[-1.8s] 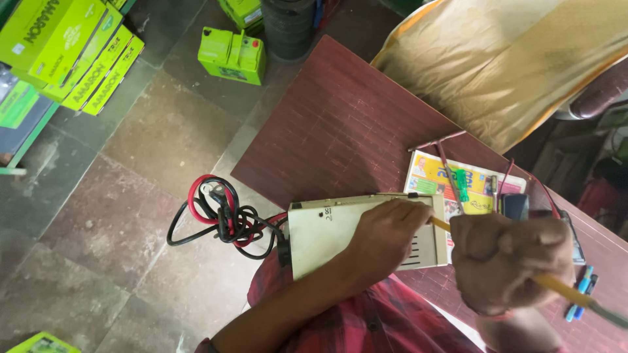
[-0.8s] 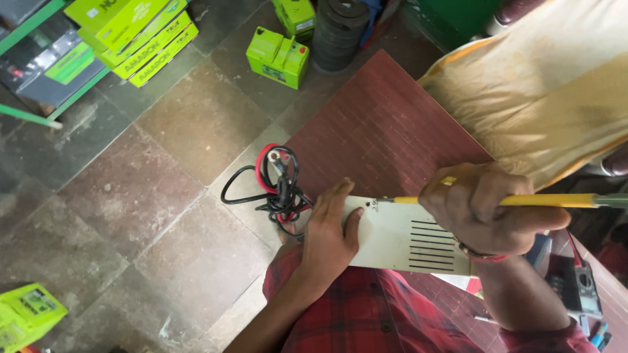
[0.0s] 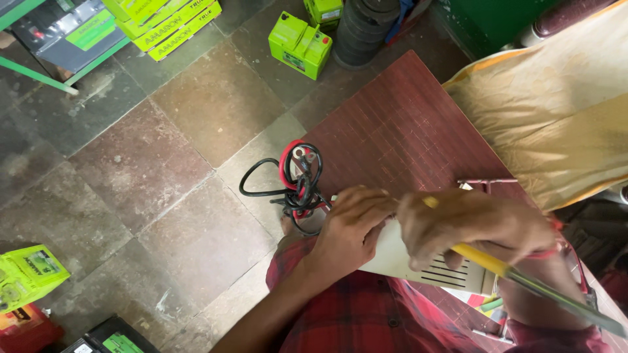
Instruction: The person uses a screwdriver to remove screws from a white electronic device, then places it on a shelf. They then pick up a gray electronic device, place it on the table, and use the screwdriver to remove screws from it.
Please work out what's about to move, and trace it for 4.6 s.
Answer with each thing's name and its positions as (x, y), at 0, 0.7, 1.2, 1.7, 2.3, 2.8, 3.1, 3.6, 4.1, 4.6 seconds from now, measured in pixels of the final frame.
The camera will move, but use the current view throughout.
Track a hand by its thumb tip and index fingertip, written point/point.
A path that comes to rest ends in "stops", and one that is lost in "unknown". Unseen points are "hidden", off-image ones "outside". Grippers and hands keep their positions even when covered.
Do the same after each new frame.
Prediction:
white electronic device with cables: (404, 247) (410, 246) (408, 247) (411, 254) (399, 265) (412, 264) (415, 272) (410, 273) (401, 269) (382, 261)
yellow screwdriver shaft: (481, 259) (500, 211) (487, 201) (502, 233) (492, 262) (607, 344) (553, 281) (498, 298) (483, 303) hidden
left hand: (385, 218)/(393, 204) (412, 209)/(428, 202) (421, 221)/(424, 209) (398, 227)/(434, 216) (398, 230)/(431, 231) (377, 289)/(377, 215) (381, 300)/(383, 222) (338, 313)/(328, 306) (334, 291)/(327, 231) (312, 264)/(318, 237)
right hand: (466, 270)/(420, 266) (455, 209)/(452, 212) (485, 225)/(477, 187) (481, 237)/(486, 233) (458, 245)/(457, 251) (615, 308)/(612, 297) (550, 297)/(558, 288) (456, 319)/(500, 272) (437, 318)/(491, 264) (430, 305)/(445, 261)

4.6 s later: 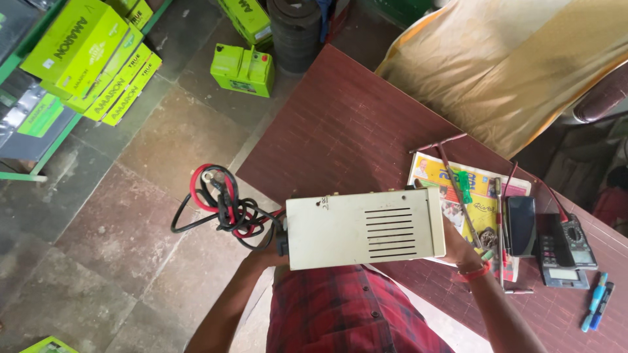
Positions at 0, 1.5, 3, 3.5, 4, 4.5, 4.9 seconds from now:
white electronic device with cables: (363, 227) (356, 165) (340, 88) (343, 78) stops
yellow screwdriver shaft: hidden hidden (402, 172) (412, 162) (381, 174) (383, 170) (382, 169)
green screwdriver handle: (464, 186) (464, 186) (464, 186) (464, 186) (469, 193) (470, 157) (466, 158)
left hand: (303, 253)/(301, 227) (317, 205)/(307, 176) (281, 37)/(276, 33) (405, 184)/(413, 186) (366, 180)/(368, 176) (372, 175)/(379, 165) (371, 174)/(376, 164)
right hand: (415, 252)/(417, 207) (397, 178)/(391, 164) (399, 132)/(382, 142) (424, 179)/(420, 173) (461, 194)/(465, 190) (475, 163)/(465, 153) (469, 165)/(460, 156)

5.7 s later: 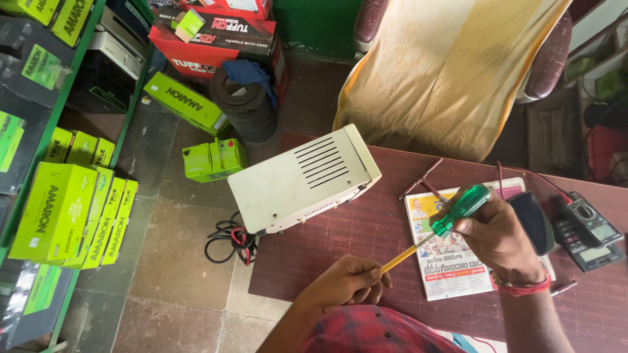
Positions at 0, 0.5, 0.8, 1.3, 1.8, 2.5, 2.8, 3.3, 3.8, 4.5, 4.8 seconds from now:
yellow screwdriver shaft: (394, 262) (392, 255) (393, 261) (391, 260) (391, 251) (376, 142) (371, 138) (372, 132) (375, 133) (383, 140) (387, 143)
green screwdriver handle: (461, 209) (474, 198) (472, 204) (454, 214) (477, 212) (460, 25) (451, 25) (446, 30) (442, 40) (442, 78) (449, 89)
left hand: (380, 273)/(386, 287) (377, 266)/(382, 279) (376, 270)/(383, 287) (379, 271)/(384, 279) (386, 256)/(386, 249) (358, 176)/(366, 168) (350, 174)/(361, 164) (349, 170)/(361, 157) (353, 170)/(362, 158) (346, 175)/(361, 167) (362, 180)/(359, 166)
right hand: (457, 221)/(452, 209) (468, 210)/(461, 201) (471, 215)/(460, 208) (447, 229)/(445, 214) (452, 231)/(472, 212) (417, 64)/(416, 39) (421, 56)/(420, 36) (415, 57)/(411, 45) (418, 59)/(411, 53) (429, 53)/(417, 60) (433, 56)/(419, 65)

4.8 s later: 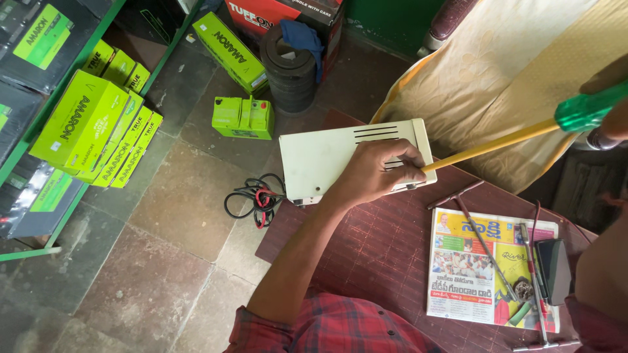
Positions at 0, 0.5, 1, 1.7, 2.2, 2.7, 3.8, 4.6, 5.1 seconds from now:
yellow screwdriver shaft: (486, 148) (480, 155) (483, 146) (490, 162) (471, 143) (385, 137) (367, 128) (347, 155) (352, 145)
green screwdriver handle: (594, 108) (588, 119) (580, 104) (570, 141) (551, 108) (442, 97) (408, 70) (386, 92) (364, 114)
left hand: (423, 179)/(424, 165) (425, 189)/(425, 164) (415, 174)/(431, 166) (427, 185)/(423, 179) (422, 175)/(421, 163) (344, 177)/(345, 165) (337, 174)/(336, 172) (325, 178)/(338, 176) (325, 180)/(337, 180)
right hand: outside/(605, 68) outside/(598, 85) outside/(604, 105) outside/(599, 116) outside/(606, 84) outside/(511, 54) outside/(473, 25) (421, 53)/(435, 96) (396, 6)/(389, 58)

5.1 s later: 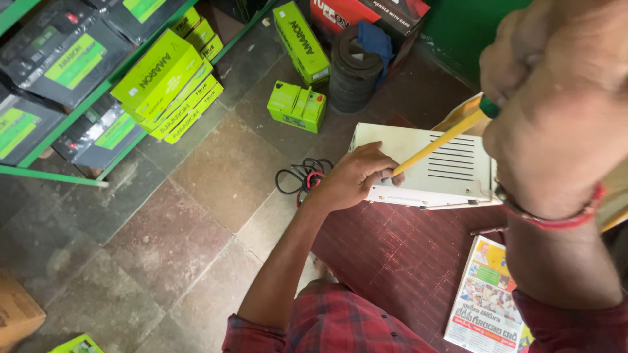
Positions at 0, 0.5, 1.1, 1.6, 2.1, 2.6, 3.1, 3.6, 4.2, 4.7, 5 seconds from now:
white electronic device with cables: (422, 165) (422, 165) (422, 165) (422, 165) (422, 165) (416, 170) (434, 166) (430, 164) (417, 160) (417, 158) (419, 155)
yellow screwdriver shaft: (437, 143) (462, 197) (389, 289) (371, 257) (370, 257) (365, 262) (357, 264) (365, 268) (445, 280) (455, 280) (463, 283)
green screwdriver handle: (491, 106) (627, 248) outside (371, 331) (366, 332) outside (337, 345) (363, 346) outside outside outside
left hand: (382, 175)/(395, 178) (385, 180)/(390, 172) (369, 240)/(370, 230) (371, 200)/(374, 181) (372, 202)/(377, 183) (414, 121)/(399, 111) (436, 122)/(404, 131) (441, 126)/(415, 125) (466, 208)/(512, 147) (462, 202)/(507, 144) (463, 203)/(506, 143)
right hand: (573, 11)/(537, 59) (596, 224)/(621, 192) (407, 351)/(415, 326) (362, 323)/(378, 303) (358, 327)/(372, 310) (350, 346)/(372, 334) (335, 346)/(349, 334) (361, 349)/(375, 337) (422, 352)/(444, 350) outside/(461, 352) outside

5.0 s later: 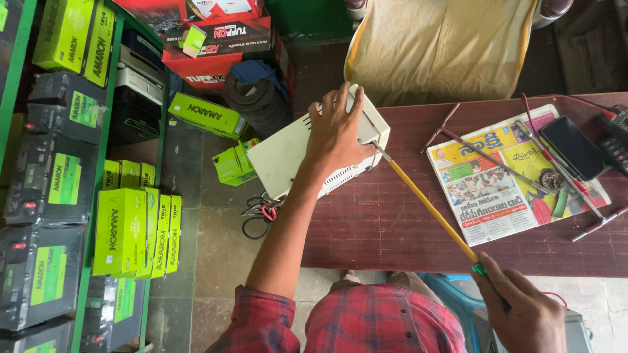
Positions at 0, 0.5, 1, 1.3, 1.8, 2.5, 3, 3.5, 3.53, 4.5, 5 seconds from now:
yellow screwdriver shaft: (430, 207) (427, 214) (416, 213) (418, 217) (425, 210) (417, 209) (414, 204) (415, 206) (415, 206) (409, 209) (360, 250)
green screwdriver handle: (489, 280) (486, 289) (463, 283) (469, 286) (474, 274) (461, 267) (457, 260) (460, 262) (461, 262) (453, 264) (411, 299)
left hand: (377, 150)/(358, 87) (379, 118)/(353, 81) (362, 86)/(350, 98) (361, 86)/(348, 97) (365, 78)/(348, 81) (380, 166)/(381, 161) (377, 164)/(377, 156) (381, 173)/(372, 175) (376, 158)/(366, 157) (363, 79)/(337, 103) (243, 152)/(252, 138)
right hand: (477, 276)/(483, 255) (469, 286)/(475, 261) (458, 283)/(461, 263) (459, 284)/(463, 261) (461, 267)/(467, 247) (452, 260)/(454, 244) (451, 258)/(452, 240) (451, 257)/(454, 238) (451, 257)/(455, 237) (445, 261)/(447, 243) (404, 295)/(408, 278)

